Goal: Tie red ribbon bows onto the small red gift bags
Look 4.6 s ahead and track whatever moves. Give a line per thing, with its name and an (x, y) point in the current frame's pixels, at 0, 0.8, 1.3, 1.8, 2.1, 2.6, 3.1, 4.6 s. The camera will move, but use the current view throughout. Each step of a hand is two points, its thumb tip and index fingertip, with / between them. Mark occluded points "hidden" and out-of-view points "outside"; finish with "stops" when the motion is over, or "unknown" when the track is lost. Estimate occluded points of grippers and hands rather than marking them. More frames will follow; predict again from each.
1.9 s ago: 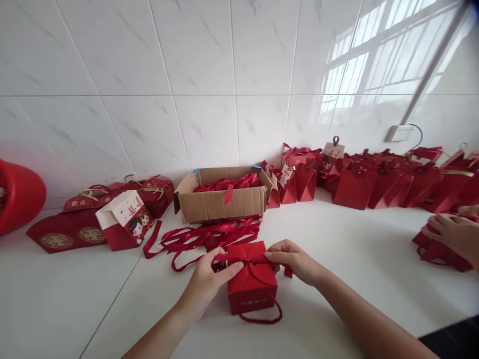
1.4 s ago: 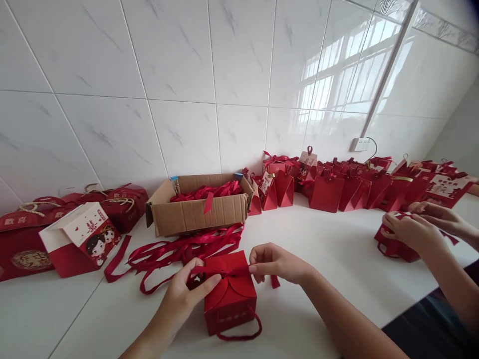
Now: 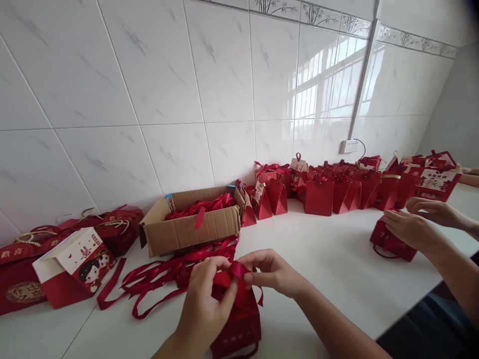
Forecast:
red gift box with rope handle: (237, 321) (231, 329) (232, 324) (230, 334) (224, 340) (230, 333) stops
red satin bow ribbon: (237, 271) (231, 286) (225, 287) (213, 288) (213, 281) (218, 285) (219, 284) (225, 281)
left hand: (233, 277)/(230, 272) (227, 287)/(227, 271) (213, 288)/(208, 302) (206, 285)/(188, 316) (214, 257)/(215, 269) (215, 288)/(215, 282) (215, 293)/(213, 284) (218, 288)/(222, 272)
right hand: (244, 281)/(234, 272) (231, 290)/(236, 300) (231, 284)/(229, 293) (227, 288)/(222, 292) (223, 294)/(229, 304) (220, 283)/(228, 302) (220, 285)/(222, 284) (232, 289)/(227, 297)

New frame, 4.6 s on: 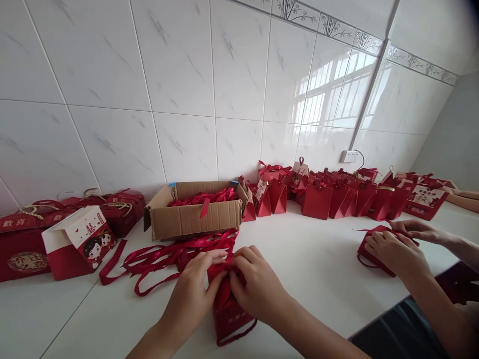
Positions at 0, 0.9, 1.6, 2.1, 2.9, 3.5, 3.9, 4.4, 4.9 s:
red gift box with rope handle: (232, 310) (234, 310) (226, 306) (228, 300) (224, 302) (225, 303) (224, 302) (224, 297) (225, 297)
red satin bow ribbon: (228, 263) (226, 265) (232, 264) (233, 265) (229, 272) (231, 274) (232, 274) (232, 272) (234, 267)
left hand: (222, 269)/(226, 256) (220, 266)/(229, 259) (227, 267)/(231, 270) (229, 265)/(227, 271) (221, 263)/(218, 269) (226, 266)/(225, 272) (227, 269)/(223, 278) (228, 262)/(215, 272) (234, 259)/(215, 268)
right hand: (235, 271)/(229, 278) (231, 274)/(233, 286) (232, 262)/(230, 287) (238, 249)/(241, 254) (245, 269)/(222, 282) (246, 265)/(229, 287) (245, 266)/(229, 290) (244, 272)/(227, 289) (245, 261)/(236, 256)

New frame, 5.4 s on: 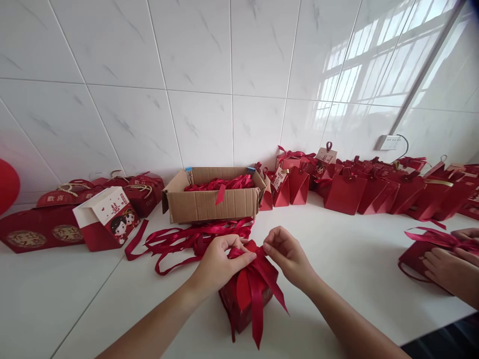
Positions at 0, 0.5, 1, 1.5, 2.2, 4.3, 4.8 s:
red gift box with rope handle: (246, 292) (249, 291) (251, 293) (251, 291) (253, 292) (316, 207) (316, 207)
red satin bow ribbon: (255, 259) (259, 259) (260, 261) (258, 258) (258, 259) (320, 194) (320, 194)
left hand: (256, 253)/(239, 260) (257, 258)/(233, 259) (256, 249)/(236, 261) (258, 253)/(238, 262) (259, 254)/(244, 263) (112, 235)/(103, 232) (115, 236)/(105, 232)
right hand: (264, 244)/(269, 247) (267, 240)/(280, 245) (267, 239)/(278, 245) (270, 238)/(285, 242) (269, 237)/(280, 241) (278, 245)/(280, 234) (279, 245)/(280, 235)

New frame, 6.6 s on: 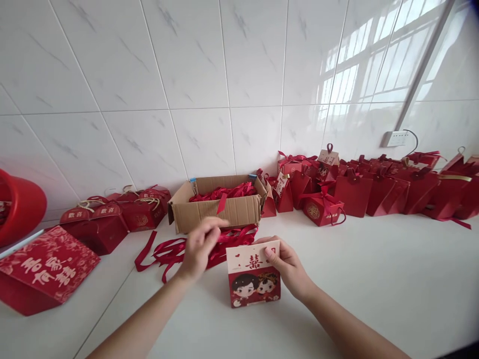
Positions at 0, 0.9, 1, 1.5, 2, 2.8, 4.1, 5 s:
gift bag with cartoon couple: (254, 273) (271, 257) (272, 257) (274, 260) (274, 262) (269, 255) (269, 271) (270, 275)
cardboard box of ribbons: (217, 206) (219, 205) (218, 205) (220, 205) (220, 205) (221, 203) (224, 212) (227, 216)
left hand: (220, 225)/(227, 225) (207, 236)/(207, 232) (199, 231)/(201, 227) (206, 214)/(206, 209) (197, 203)/(196, 200) (183, 190)/(183, 191) (193, 221)/(190, 207) (236, 238)/(236, 238)
right hand: (267, 246)/(260, 248) (250, 247)/(250, 256) (251, 246)/(253, 255) (254, 250)/(252, 259) (254, 252)/(250, 259) (251, 245)/(248, 252) (249, 256)/(252, 264) (250, 258)/(250, 265)

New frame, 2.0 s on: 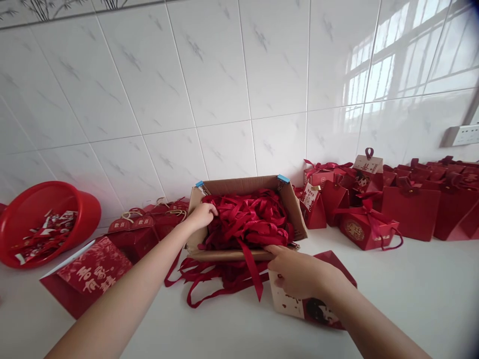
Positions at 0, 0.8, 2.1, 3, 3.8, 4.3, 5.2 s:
gift bag with cartoon couple: (311, 296) (304, 286) (307, 310) (307, 314) (298, 309) (307, 316) (304, 315)
cardboard box of ribbons: (244, 219) (246, 217) (248, 227) (253, 231) (245, 240) (259, 241) (255, 241)
left hand: (221, 216)/(220, 212) (208, 205)/(208, 206) (217, 236)/(214, 221) (263, 259)/(262, 258) (215, 225)/(214, 206) (215, 235)/(213, 231) (217, 243)/(216, 238)
right hand: (286, 279)/(281, 288) (282, 271)/(279, 279) (280, 285)/(284, 295) (280, 286)/(282, 295) (274, 283)/(272, 295) (275, 285)/(271, 294) (275, 287)/(273, 294)

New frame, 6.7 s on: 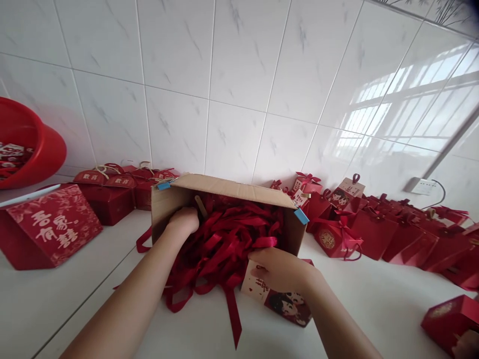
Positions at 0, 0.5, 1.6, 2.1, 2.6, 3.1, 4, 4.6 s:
gift bag with cartoon couple: (278, 294) (280, 296) (282, 296) (296, 293) (278, 298) (281, 286) (289, 266) (290, 267)
cardboard box of ribbons: (228, 228) (235, 232) (234, 229) (235, 228) (237, 217) stops
red strap handle with gold stud: hidden hidden hidden (207, 208) (235, 187) (238, 179) (253, 197) (244, 195)
left hand: (204, 220)/(201, 216) (189, 216)/(194, 206) (200, 232)/(197, 227) (199, 221)/(189, 229) (225, 219)/(223, 233) (242, 198)/(240, 205) (257, 209)/(257, 209) (258, 220)/(256, 207)
right hand: (259, 271)/(257, 276) (260, 272)/(259, 279) (261, 271)/(259, 279) (277, 267)/(276, 277) (270, 250)/(284, 266) (278, 237)/(305, 256) (285, 227)/(310, 242) (284, 226)/(309, 241)

